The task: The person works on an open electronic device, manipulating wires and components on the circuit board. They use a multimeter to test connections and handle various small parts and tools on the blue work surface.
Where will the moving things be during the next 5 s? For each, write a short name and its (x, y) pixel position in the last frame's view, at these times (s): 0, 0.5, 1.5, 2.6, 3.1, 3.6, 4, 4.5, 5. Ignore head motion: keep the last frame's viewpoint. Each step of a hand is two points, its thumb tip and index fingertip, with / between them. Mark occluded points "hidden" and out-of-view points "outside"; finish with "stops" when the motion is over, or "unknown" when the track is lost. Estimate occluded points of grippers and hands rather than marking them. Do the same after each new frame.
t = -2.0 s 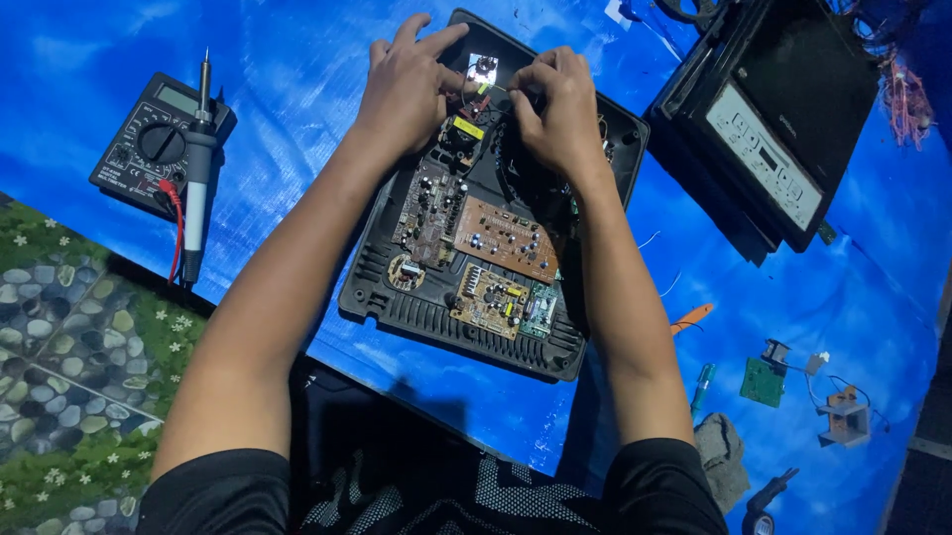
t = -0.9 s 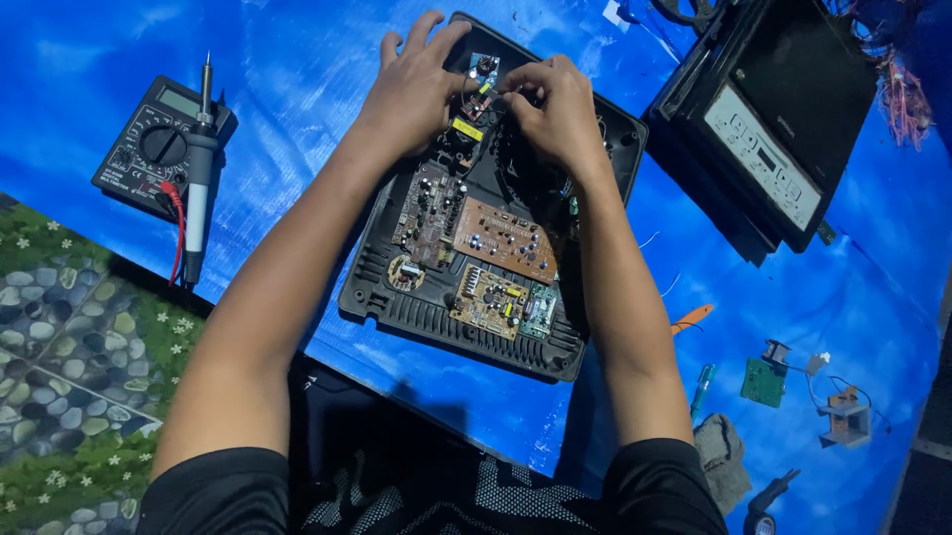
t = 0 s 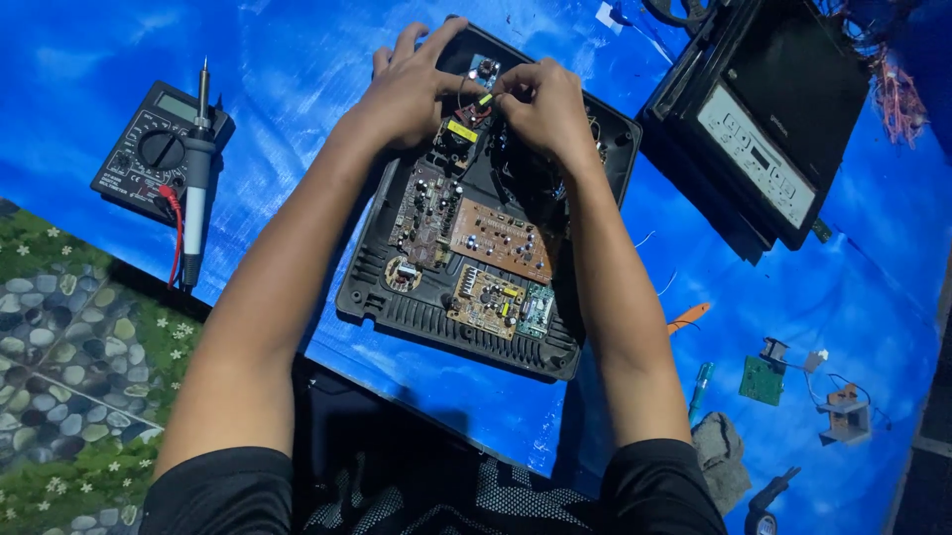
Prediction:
short thin yellow wire: (488, 100) (485, 99) (496, 104) (506, 98) (511, 100) (500, 105) (500, 103) (498, 104) (490, 110)
right hand: (502, 100)/(500, 94) (501, 99)/(499, 95) (518, 87)/(528, 88) (525, 68)/(535, 82) (536, 64)/(542, 58) (517, 65)/(533, 63) (532, 63)/(542, 67) (524, 69)/(531, 67) (502, 115)/(502, 102)

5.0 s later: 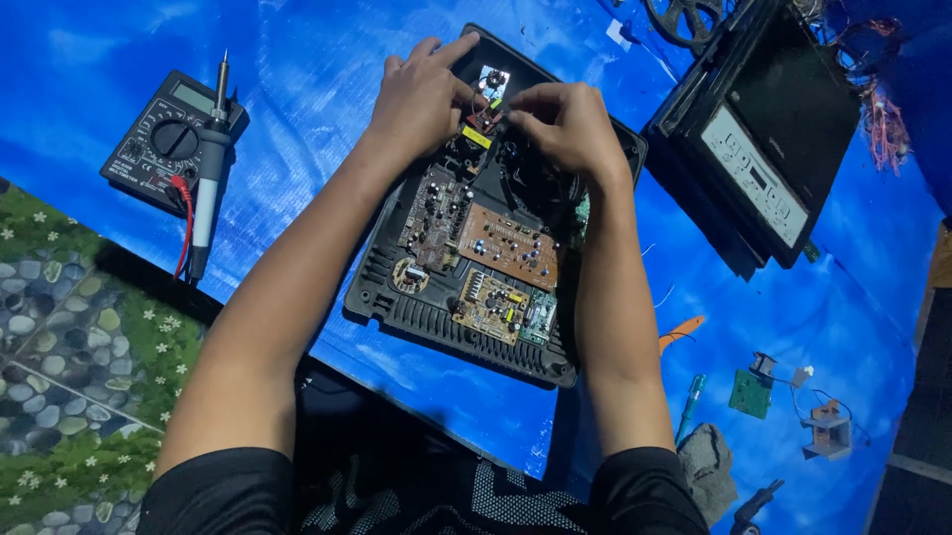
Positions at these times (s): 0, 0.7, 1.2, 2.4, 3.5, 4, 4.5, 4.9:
right hand: (517, 120)/(517, 107) (522, 120)/(524, 115) (514, 120)/(510, 117) (525, 115)/(514, 100) (521, 118)/(524, 106) (523, 120)/(523, 105) (520, 115)/(521, 86) (527, 97)/(530, 72)

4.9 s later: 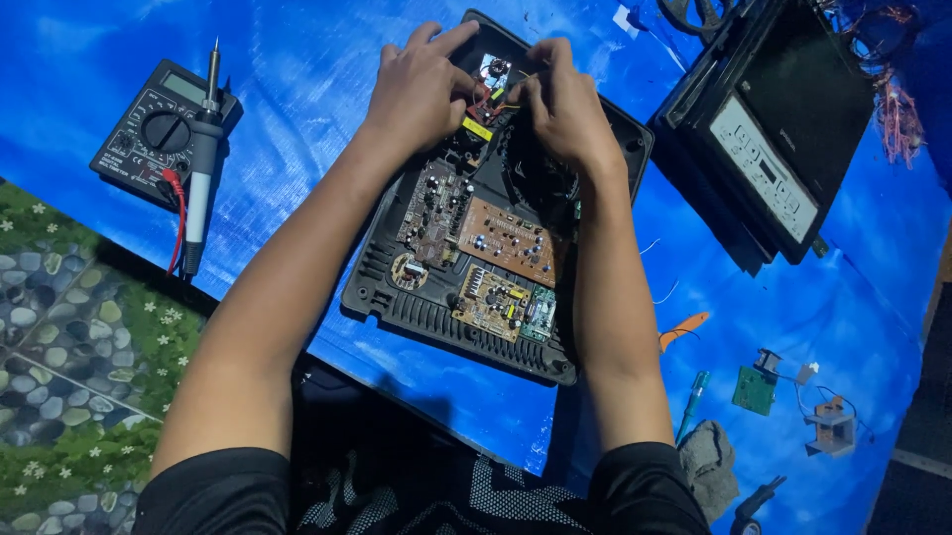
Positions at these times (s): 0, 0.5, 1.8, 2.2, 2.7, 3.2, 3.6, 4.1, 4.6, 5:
short thin yellow wire: (512, 104) (518, 70) (518, 66) (532, 59) (554, 107) (587, 227) (570, 279) (571, 269) (578, 98) (546, 68)
left hand: (453, 98)/(474, 93) (452, 98)/(474, 92) (449, 99)/(470, 91) (447, 76)/(476, 61) (534, 89)/(531, 48) (555, 241)/(571, 221) (545, 295)/(560, 284) (510, 255)/(518, 268) (453, 109)/(459, 95) (478, 65)/(469, 71)
right hand: (529, 82)/(533, 55) (532, 77)/(539, 72) (526, 77)/(526, 74) (539, 70)/(540, 66) (565, 121)/(570, 109) (584, 253)/(605, 241) (581, 289)/(608, 282) (581, 289)/(583, 283) (581, 95)/(580, 90) (562, 74)/(554, 66)

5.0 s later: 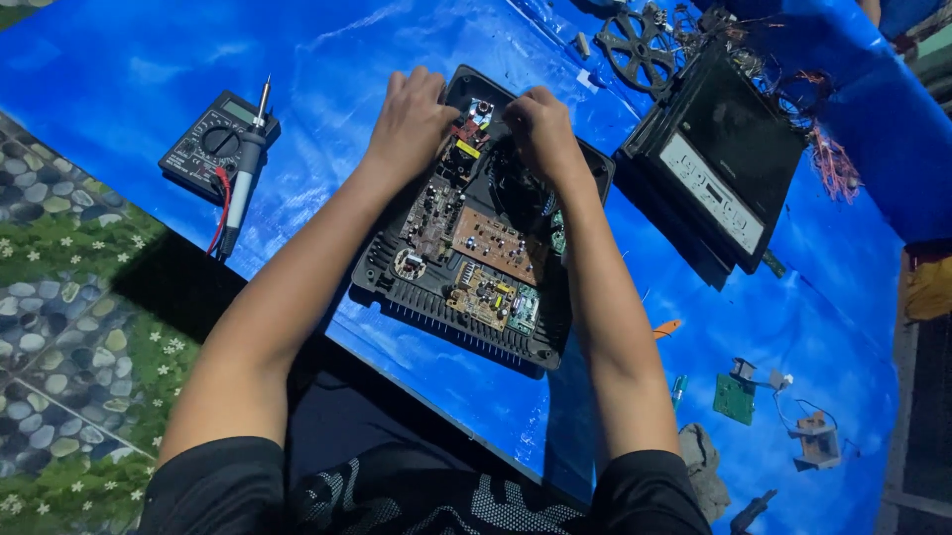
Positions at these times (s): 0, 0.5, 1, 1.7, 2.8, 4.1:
short thin yellow wire: (501, 119) (492, 128) (492, 127) (488, 129) stops
left hand: (454, 118)/(447, 123) (451, 119)/(470, 122) (445, 128)/(468, 130) (446, 138)/(471, 123) (451, 138)/(466, 126) (442, 130)/(467, 132)

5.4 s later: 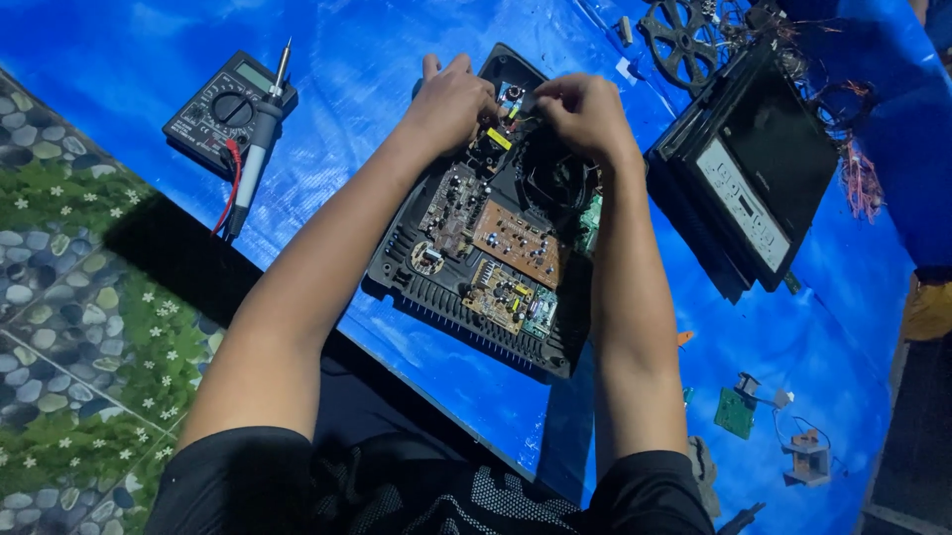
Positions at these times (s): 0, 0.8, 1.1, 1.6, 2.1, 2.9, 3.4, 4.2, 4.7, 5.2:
short thin yellow wire: (528, 111) (525, 123) (521, 105) (515, 101) (517, 106) (539, 115) (519, 199) (527, 357) (500, 317) (500, 279)
left hand: (486, 109)/(502, 112) (481, 116)/(500, 120) (479, 119)/(498, 121) (482, 122)/(498, 123) (479, 119)/(499, 121) (472, 68)/(487, 35) (510, 204)/(507, 194) (418, 337)/(433, 327) (484, 315)/(482, 314) (472, 288)/(478, 278)
right hand: (548, 106)/(538, 98) (545, 121)/(527, 105) (527, 114)/(532, 97) (532, 112)/(522, 92) (527, 111)/(528, 103) (552, 124)/(549, 115) (525, 210)/(511, 198) (544, 367)/(533, 363) (521, 320)/(508, 312) (527, 279)/(518, 276)

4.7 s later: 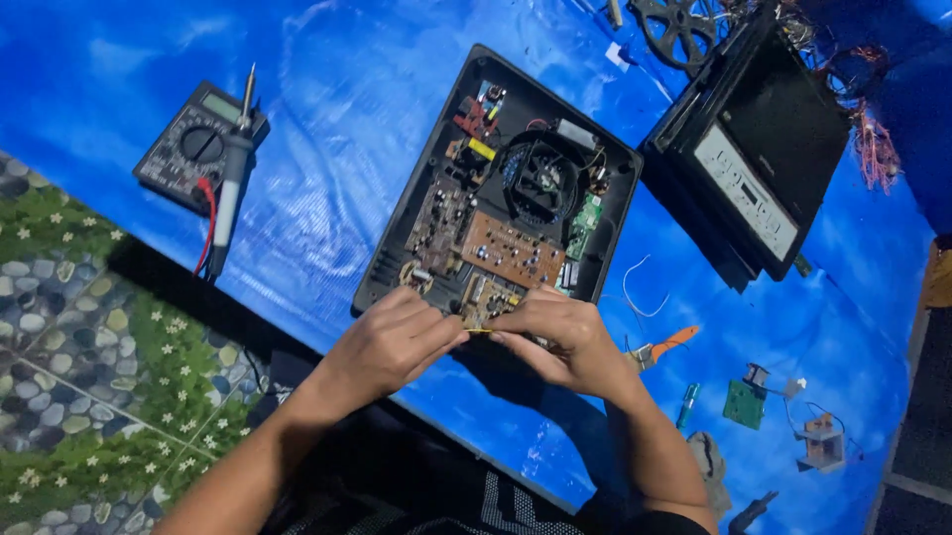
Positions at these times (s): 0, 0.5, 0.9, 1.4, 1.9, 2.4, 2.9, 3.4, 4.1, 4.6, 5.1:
short thin yellow wire: (478, 330) (481, 285) (469, 277) (489, 259) (495, 244) (505, 155) (496, 160) stops
left hand: (461, 330)/(460, 327) (454, 294)/(460, 282) (459, 289)/(461, 280) (481, 274)/(463, 272) (478, 249)/(481, 251) (437, 149)/(451, 122) (442, 168)/(457, 162) (440, 175)/(461, 172) stops
right hand: (499, 331)/(486, 325) (507, 286)/(497, 283) (483, 281)/(478, 267) (502, 254)/(495, 255) (509, 235)/(503, 234) (522, 153)/(519, 152) (510, 160)/(512, 159) (506, 156)/(507, 157) (505, 155)/(504, 156) (504, 159)/(504, 161) (504, 160)/(504, 165)

